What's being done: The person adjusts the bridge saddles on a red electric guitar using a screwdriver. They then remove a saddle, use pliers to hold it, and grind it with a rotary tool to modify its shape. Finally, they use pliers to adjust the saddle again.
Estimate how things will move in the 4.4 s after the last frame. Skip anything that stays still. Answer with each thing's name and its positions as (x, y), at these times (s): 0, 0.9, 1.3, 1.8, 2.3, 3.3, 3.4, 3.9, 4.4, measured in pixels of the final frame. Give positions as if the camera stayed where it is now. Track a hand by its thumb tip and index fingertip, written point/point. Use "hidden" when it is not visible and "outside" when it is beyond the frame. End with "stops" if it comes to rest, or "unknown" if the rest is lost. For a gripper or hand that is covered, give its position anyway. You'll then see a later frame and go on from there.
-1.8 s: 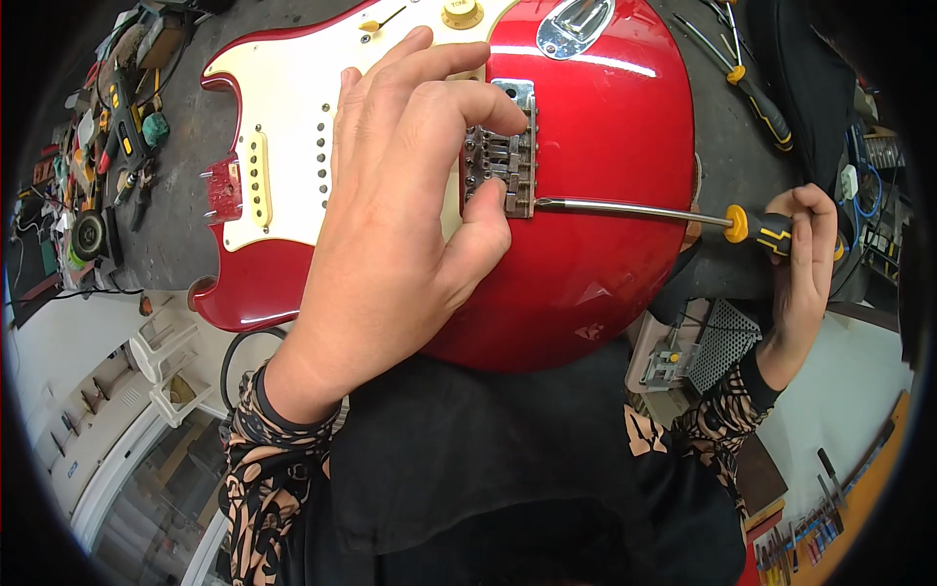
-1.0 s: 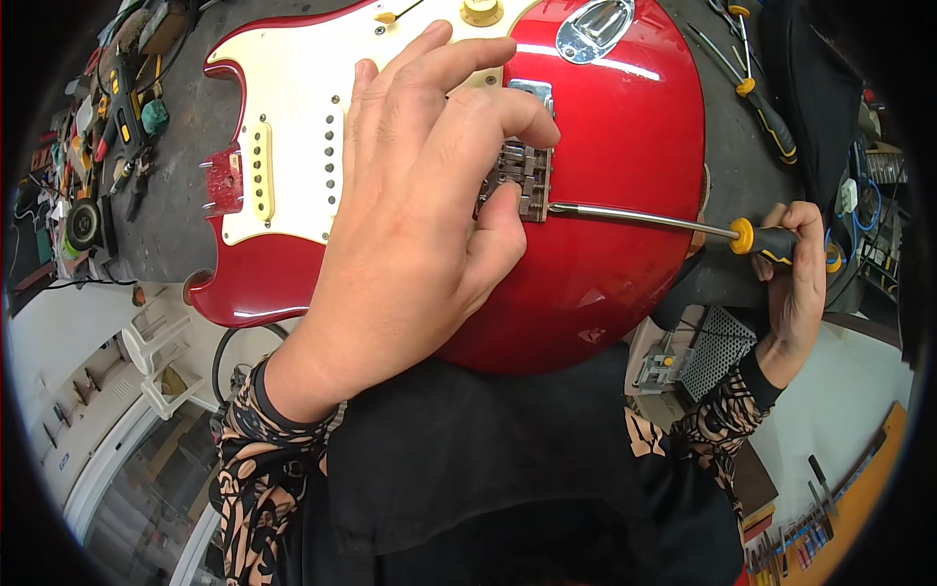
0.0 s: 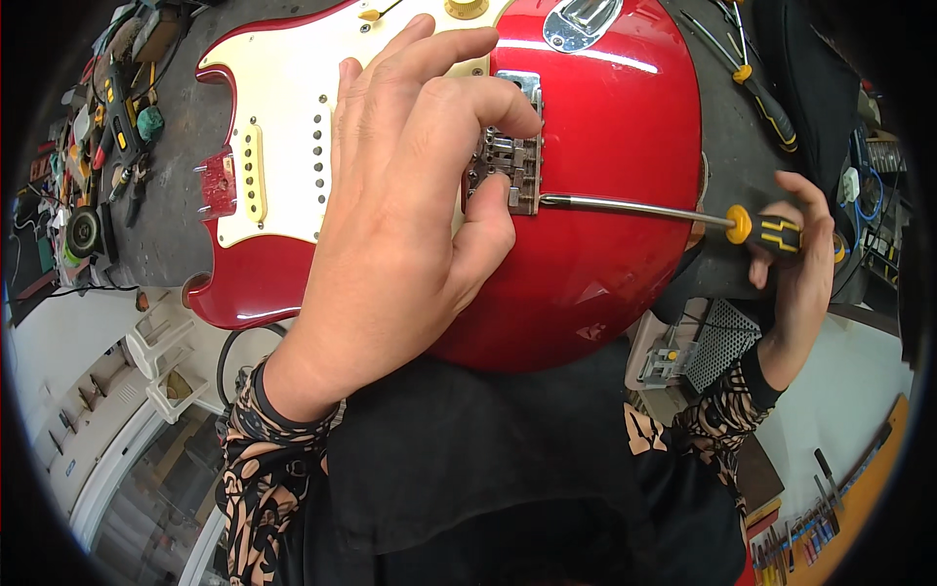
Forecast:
left hand: (482, 173)/(541, 116) (470, 175)/(518, 119) (486, 174)/(537, 126) stops
right hand: (815, 221)/(783, 184) (801, 220)/(792, 187) (813, 216)/(790, 182) (811, 257)/(810, 213) (808, 227)/(799, 192) (804, 224)/(790, 199) (800, 239)/(796, 207) (808, 222)/(793, 192) (804, 223)/(788, 193)

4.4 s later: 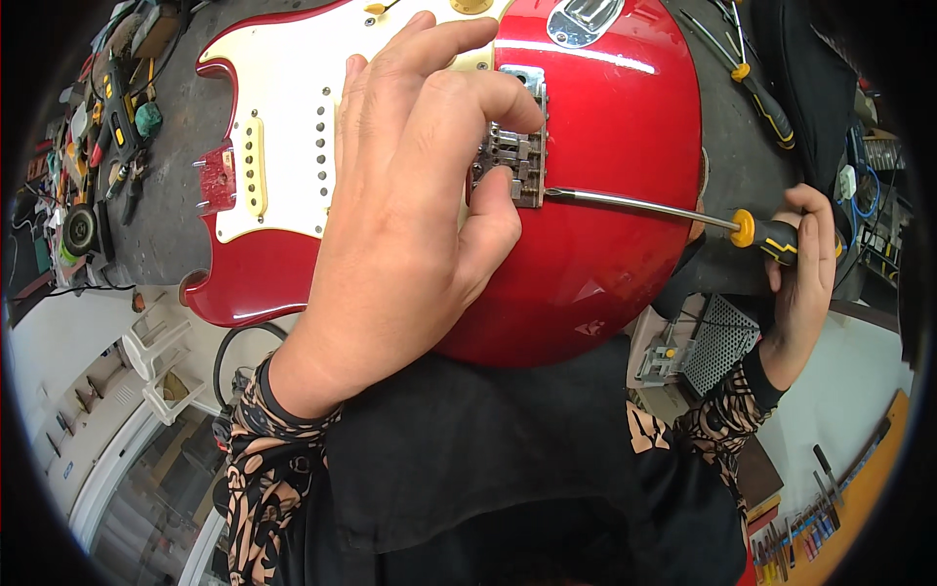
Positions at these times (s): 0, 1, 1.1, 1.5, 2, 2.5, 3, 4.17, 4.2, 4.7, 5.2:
large yellow and black screwdriver: (728, 226) (728, 222) (733, 219) (728, 225) (727, 220) (729, 219) (733, 218) (724, 212) (724, 213) (769, 149) (737, 104)
small metal bridge saddle: (512, 188) (512, 188) (512, 188) (512, 188) (512, 188) (512, 188) (512, 188) (512, 188) (512, 188) (497, 187) (495, 205)
right hand: (802, 219)/(786, 190) (807, 213)/(793, 184) (810, 234)/(806, 194) (807, 213)/(789, 187) (814, 214)/(790, 181) (813, 224)/(795, 188) (812, 243)/(808, 191) (765, 263)/(772, 216) (764, 263)/(771, 217) (770, 212)/(777, 176) (755, 163)/(771, 135)

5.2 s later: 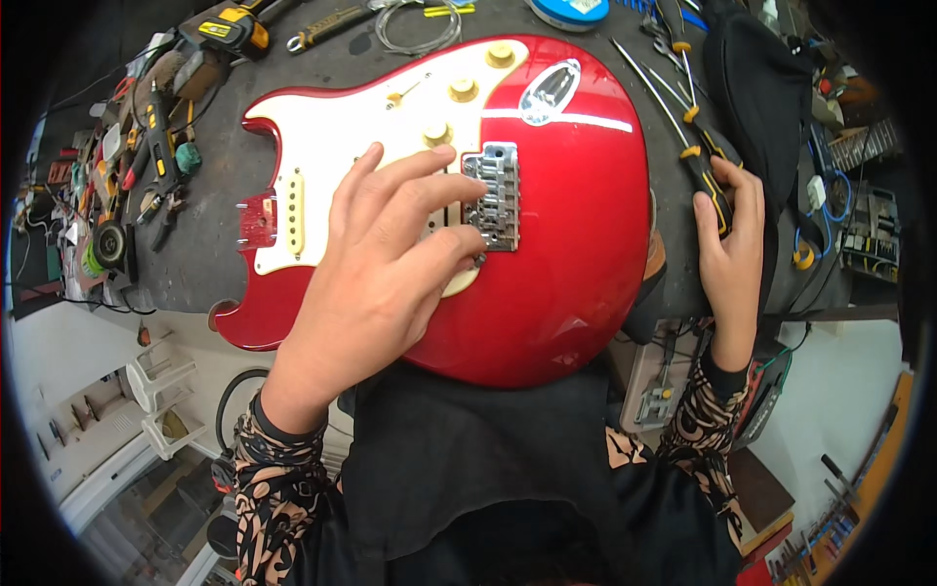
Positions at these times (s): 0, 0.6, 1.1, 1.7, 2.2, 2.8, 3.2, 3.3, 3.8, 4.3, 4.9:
small metal bridge saddle: (480, 255) (462, 284) (437, 316) (443, 329) (467, 310) (597, 116) (507, 179) (498, 191) (597, 250) (360, 267) (160, 146)
black-handled pliers: (168, 217) (168, 217) (168, 217) (168, 217) (168, 217) (163, 223) (124, 250) (121, 253) (221, 334) (303, 321) (375, 310)
thin silver and black precision screwdriver: hidden hidden hidden hidden hidden hidden hidden hidden hidden (349, 389) (358, 315)
left hand: (453, 265)/(469, 246) (454, 276)/(428, 286) (427, 309)/(371, 349) (434, 339)/(373, 357) (453, 321)/(391, 322) (175, 229)/(162, 219) (126, 270)/(129, 243) (122, 271)/(122, 234) (214, 329)/(216, 330) (358, 374)/(360, 379) (375, 313)/(375, 309)
right hand: (705, 194)/(719, 165) (650, 219)/(656, 186) (453, 334)/(435, 288) (465, 325)/(453, 307) (494, 296)/(483, 290) (600, 137)/(583, 92) (515, 206)/(505, 151) (502, 221)/(492, 163) (584, 253)/(580, 231) (363, 277)/(345, 254) (153, 158)/(155, 147)

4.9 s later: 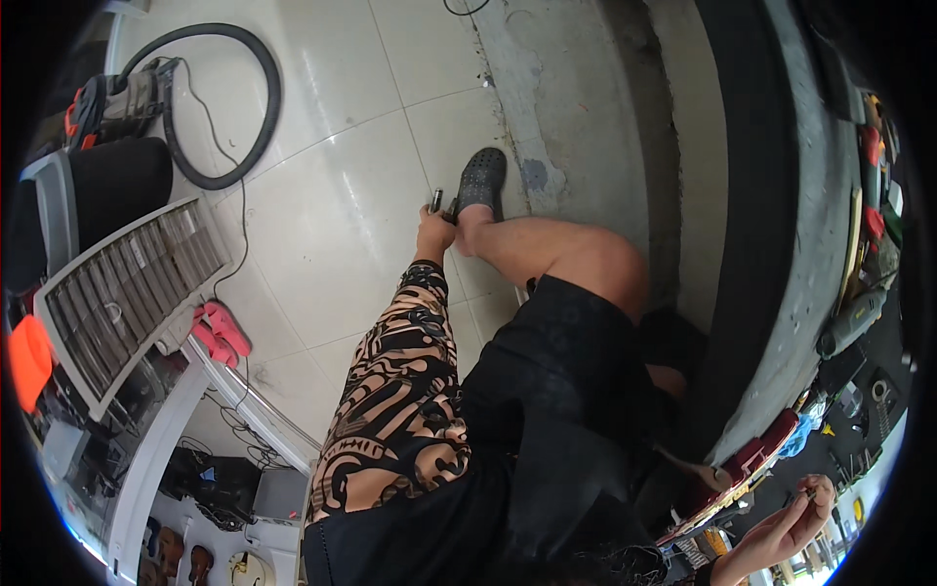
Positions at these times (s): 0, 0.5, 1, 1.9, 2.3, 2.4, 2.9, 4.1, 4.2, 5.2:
small metal bridge saddle: (810, 492) (813, 484) (759, 546) (702, 568) (697, 561) (697, 560) (693, 564) (681, 570) stops
black-handled pliers: (447, 217) (447, 216) (460, 220) (764, 474) (820, 343) (825, 355) (668, 550) stops
thin silver and black precision screwdriver: (436, 201) (421, 215) (420, 193) (811, 497) (831, 363) (833, 377) (815, 461) stops
left hand: (449, 224)/(446, 214) (447, 226)/(430, 216) (436, 239)/(432, 196) (735, 489)/(790, 467) (810, 350)/(822, 325) (818, 359)/(833, 341) (660, 566)/(676, 549) (654, 565)/(673, 557) stops
right hand: (806, 502)/(815, 487) (815, 490)/(815, 478) (759, 550)/(764, 541) (700, 566)/(708, 567) (691, 563)/(700, 559) (691, 562)/(700, 558) (687, 562)/(700, 565) (688, 569)/(688, 563) (689, 572)/(677, 571) (684, 571)/(697, 570)

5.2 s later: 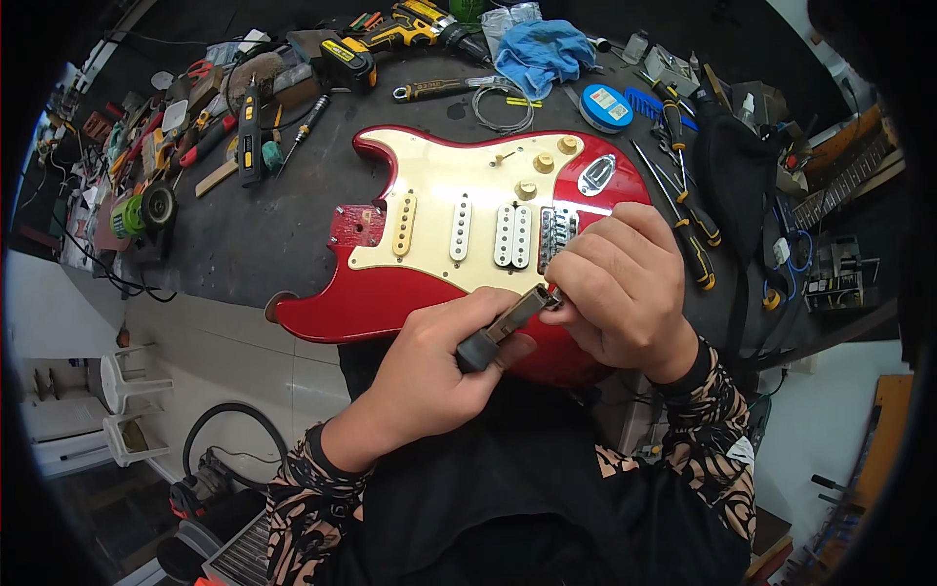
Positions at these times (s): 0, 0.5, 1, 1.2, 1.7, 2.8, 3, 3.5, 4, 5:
small metal bridge saddle: (555, 299) (556, 315) (551, 354) (543, 345) (535, 332) (531, 341) (529, 324) (524, 320) (516, 312) (510, 288)
black-handled pliers: (499, 330) (501, 341) (487, 357) (477, 351) (467, 339) (469, 344) (464, 329) (461, 332) (454, 321) (465, 317)
left hand: (522, 350)/(523, 310) (531, 362)/(528, 329) (472, 358)/(484, 327) (462, 348)/(471, 321) (451, 337)/(458, 311) (463, 342)/(469, 315) (460, 333)/(463, 304) (482, 331)/(468, 308) (479, 322)/(460, 302) (508, 353)/(502, 329)
right hand: (530, 307)/(558, 268) (537, 331)/(547, 306) (551, 366)/(563, 384) (541, 363)/(555, 372) (534, 359)/(540, 342) (536, 325)/(537, 367) (533, 336)/(548, 324) (529, 334)/(537, 337) (528, 315)/(530, 317) (521, 298)/(511, 296)

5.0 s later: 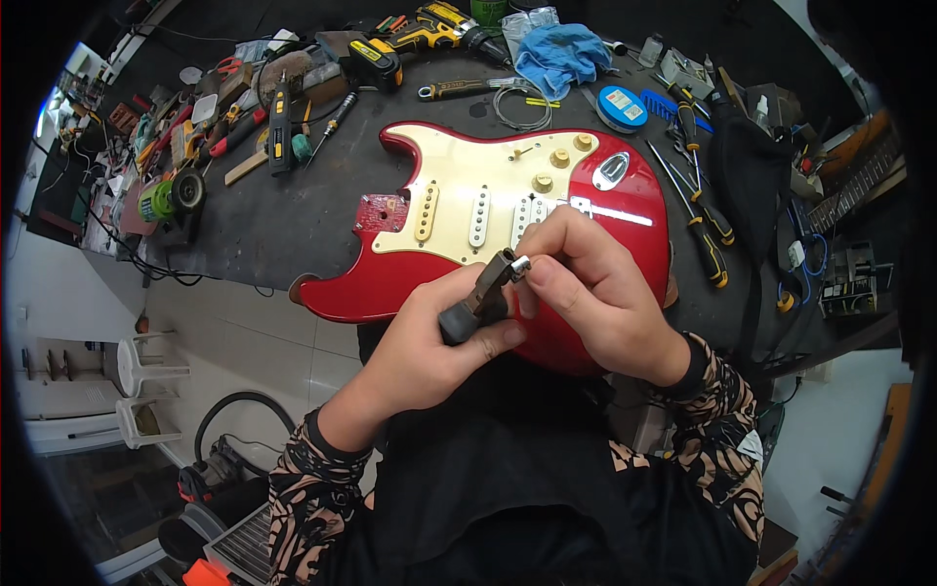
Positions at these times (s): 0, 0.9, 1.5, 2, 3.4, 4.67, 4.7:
small metal bridge saddle: (521, 265) (527, 262) (537, 250) (530, 265) (552, 284) (548, 290) (546, 291)
black-handled pliers: (480, 297) (488, 301) (503, 305) (503, 302) (503, 312) (476, 320) (470, 315)
left hand: (519, 333)/(515, 310) (528, 339)/(514, 327) (543, 353)/(526, 349) (545, 349)/(529, 350) (522, 321)/(513, 292) (495, 331)/(498, 289) (490, 324)/(491, 283)
right hand: (531, 274)/(523, 274) (539, 272)/(540, 244) (541, 262)/(540, 233) (530, 292)/(549, 265) (534, 301)/(550, 272) (546, 302)/(541, 279) (546, 302)/(540, 281)

